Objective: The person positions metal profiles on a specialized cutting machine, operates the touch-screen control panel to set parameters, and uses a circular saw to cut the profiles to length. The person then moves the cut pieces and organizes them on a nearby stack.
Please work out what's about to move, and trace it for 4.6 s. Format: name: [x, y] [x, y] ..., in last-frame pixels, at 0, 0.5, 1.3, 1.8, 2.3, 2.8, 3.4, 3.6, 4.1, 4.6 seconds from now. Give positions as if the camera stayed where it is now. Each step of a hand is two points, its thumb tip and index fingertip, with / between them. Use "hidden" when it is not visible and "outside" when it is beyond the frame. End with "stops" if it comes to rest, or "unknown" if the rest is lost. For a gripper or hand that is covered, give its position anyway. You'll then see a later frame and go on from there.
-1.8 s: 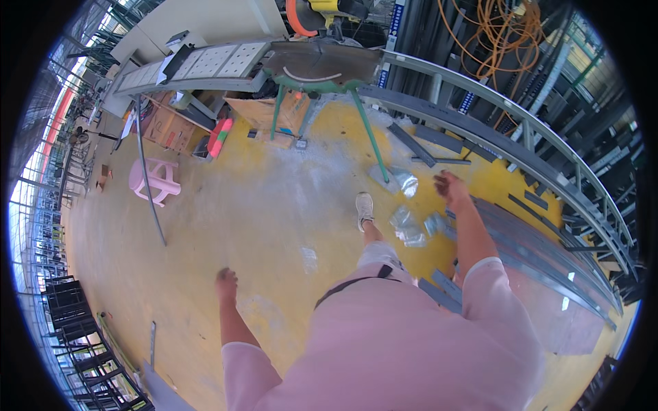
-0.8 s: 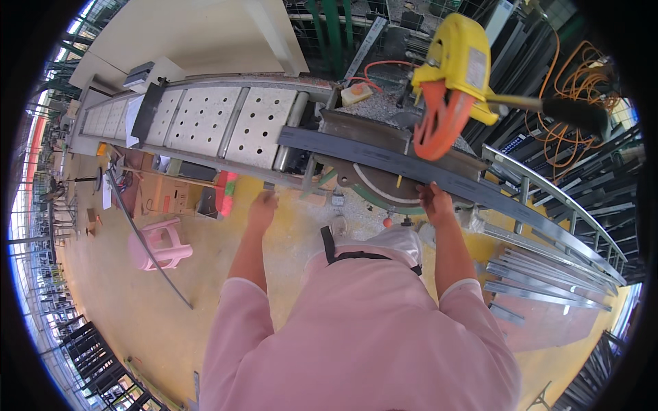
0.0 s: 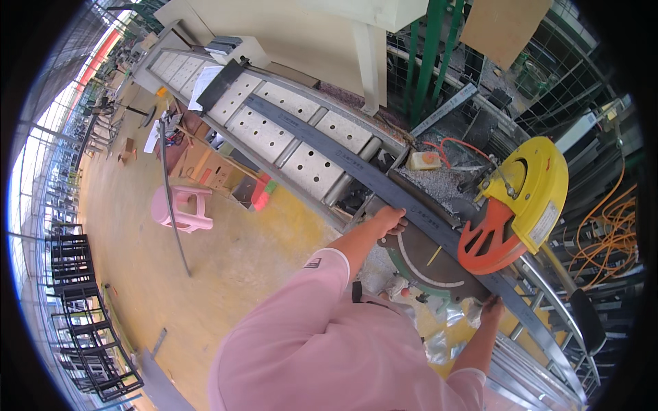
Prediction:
long dark grey metal profile stock: [422, 216] [404, 203] [417, 210] [419, 210] [429, 211] [436, 226] [489, 273] [526, 306] stops
cut dark grey metal profile: hidden hidden hidden hidden hidden hidden hidden [343, 160] [307, 205] [279, 168]
yellow and orange circular saw head: [519, 206] [519, 206] [519, 206] [519, 206] [519, 206] [482, 243] [484, 231] [506, 235] [514, 207] [523, 209]
left hand: [404, 210]/[404, 217] [389, 193]/[391, 203] [405, 198]/[402, 217] [402, 197]/[400, 215] [403, 199]/[397, 208] [395, 193]/[396, 207] [393, 188]/[392, 193] [382, 180]/[383, 181] [367, 254]/[364, 246] [322, 199]/[318, 194]
right hand: [500, 297]/[496, 293] [472, 258]/[469, 255] [534, 205]/[536, 195] [543, 205]/[544, 198] [615, 251]/[614, 220] [423, 349]/[446, 338] [410, 343]/[435, 330] [467, 364]/[486, 349] [604, 302]/[604, 286] [617, 301]/[618, 279]

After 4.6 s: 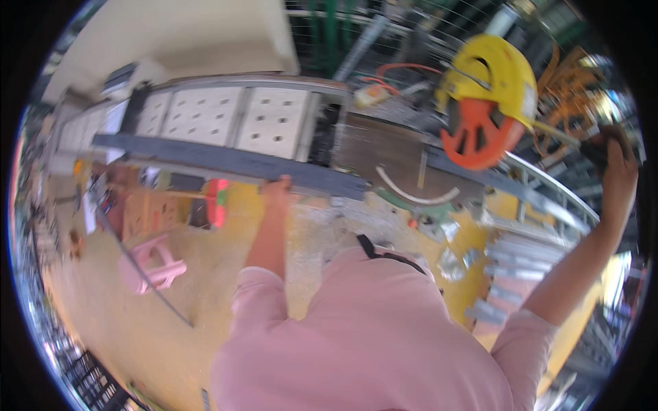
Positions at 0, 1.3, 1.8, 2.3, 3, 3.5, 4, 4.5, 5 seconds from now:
long dark grey metal profile stock: [519, 190] [402, 156] [373, 146] [355, 145] [396, 149] [475, 170] [516, 190] stops
cut dark grey metal profile: [231, 162] [220, 151] [220, 151] [220, 151] [220, 151] [220, 151] [220, 151] [220, 151] [191, 149]
cut dark grey metal profile: hidden hidden hidden hidden hidden hidden [296, 132] [238, 142] [228, 138]
yellow and orange circular saw head: [487, 101] [463, 101] [463, 101] [463, 101] [482, 134] [446, 136] [495, 96] [481, 96] [481, 96]
left hand: [285, 175]/[279, 173] [375, 163]/[377, 165] [368, 148]/[373, 153] [357, 145]/[360, 153] [357, 140]/[359, 150] [347, 135]/[345, 140] [333, 138]/[333, 139] [360, 193]/[354, 188] [229, 156]/[231, 162]
right hand: [613, 140]/[604, 125] [486, 185]/[481, 185] [481, 183]/[477, 183] [463, 176]/[457, 176] [531, 265]/[506, 274] [434, 257]/[430, 264] [580, 182]/[583, 167] [399, 217]/[398, 185] [398, 237]/[400, 202]

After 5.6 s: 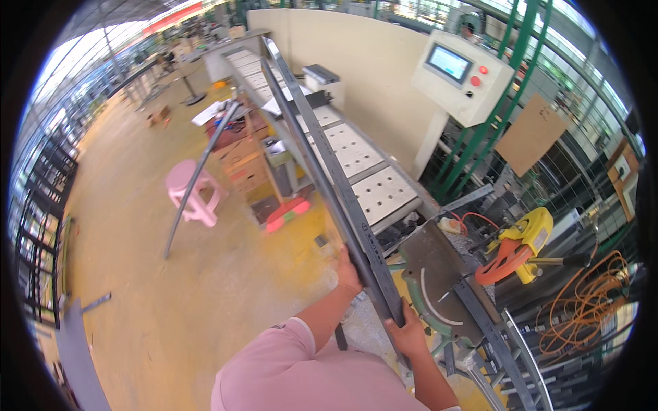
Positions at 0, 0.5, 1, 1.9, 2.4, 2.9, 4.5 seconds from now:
cut dark grey metal profile: [324, 190] [212, 286] [150, 363] [96, 333] [64, 296] [74, 296] [95, 293]
cut dark grey metal profile: [337, 180] [206, 284] [145, 363] [94, 333] [60, 296] [72, 295] [96, 291]
left hand: [338, 245]/[363, 251] [239, 307]/[261, 302] [146, 354]/[161, 352] [108, 348]/[113, 345] [69, 315]/[73, 315] [91, 324]/[94, 326] [85, 298]/[86, 299]
right hand: [387, 323]/[406, 300] [344, 388]/[344, 361] [238, 379]/[242, 359] [95, 287]/[100, 278] [73, 284]/[79, 281] [82, 291]/[86, 289] [125, 307]/[127, 308]

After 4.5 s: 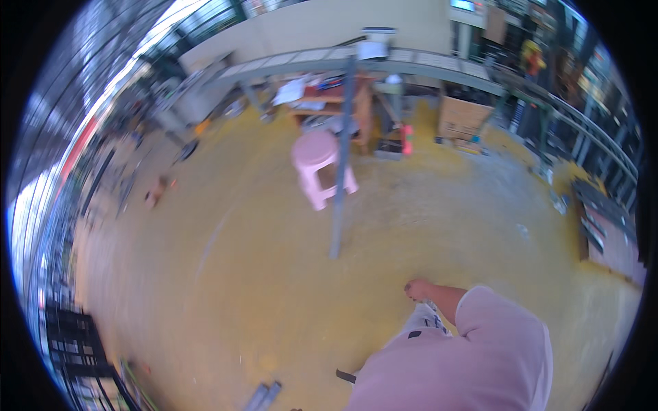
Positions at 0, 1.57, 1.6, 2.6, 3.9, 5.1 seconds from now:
left hand: [301, 402]/[303, 402] [429, 90]/[428, 96] [428, 88]/[427, 93] [421, 69]/[422, 76] [420, 75]/[422, 81] [416, 73]/[417, 78]
right hand: [412, 295]/[413, 296] [497, 117]/[496, 119] [496, 108]/[495, 111] [467, 76]/[468, 79] [462, 73]/[463, 76] [456, 7]/[456, 4]

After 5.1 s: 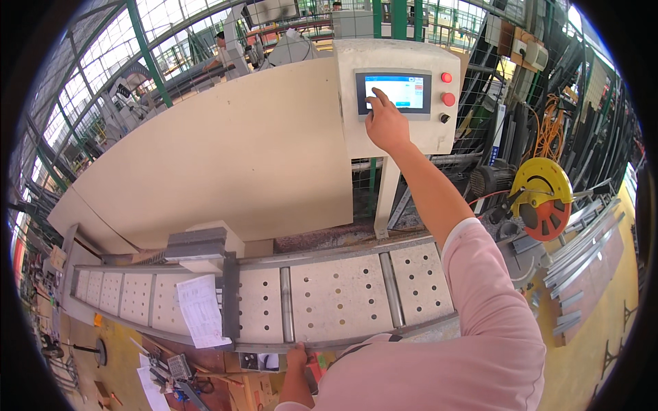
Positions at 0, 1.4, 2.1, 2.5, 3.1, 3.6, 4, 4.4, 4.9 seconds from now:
left hand: [300, 342]/[306, 348] [300, 343]/[305, 349] [300, 342]/[306, 349] [300, 342]/[306, 348] [291, 340]/[296, 347] [302, 353]/[310, 360] [394, 396]/[395, 402] [446, 367]/[443, 372] [481, 333]/[476, 335]
right hand: [373, 116]/[371, 103] [395, 118]/[393, 111] [388, 120]/[385, 114] [402, 124]/[399, 118] [416, 273]/[413, 270] [489, 397]/[489, 399] [509, 315]/[506, 317] [534, 238]/[532, 239] [535, 229]/[531, 230]

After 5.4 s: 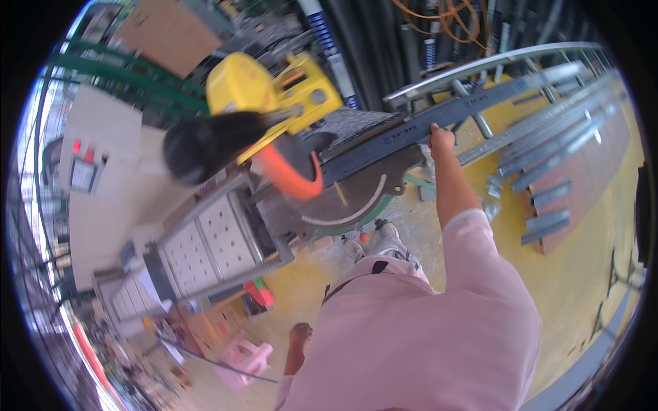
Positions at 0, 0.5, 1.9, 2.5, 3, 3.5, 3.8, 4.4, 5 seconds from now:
long dark grey metal profile stock: [432, 121] [369, 152] [254, 218] [240, 237] [248, 237] [274, 251] [388, 209] [395, 143] [417, 158]
cut dark grey metal profile: hidden hidden hidden hidden hidden hidden [239, 225] [214, 277] [225, 270]
yellow and orange circular saw head: [265, 113] [265, 113] [265, 113] [203, 193] [304, 161] [325, 149] [272, 160] [256, 137] [256, 137]
left hand: [307, 323]/[307, 324] [307, 258]/[309, 259] [269, 216]/[273, 216] [289, 195]/[294, 199] [286, 197]/[290, 203] [283, 197]/[288, 200] [275, 202]/[280, 201] [260, 258]/[252, 257] [248, 265]/[252, 267]
right hand: [430, 124]/[428, 132] [417, 137]/[415, 143] [380, 141]/[375, 141] [339, 71]/[257, 72] [389, 267]/[388, 284] [382, 278]/[388, 281] [350, 313]/[362, 295] [389, 133]/[389, 124] [411, 178]/[411, 180]

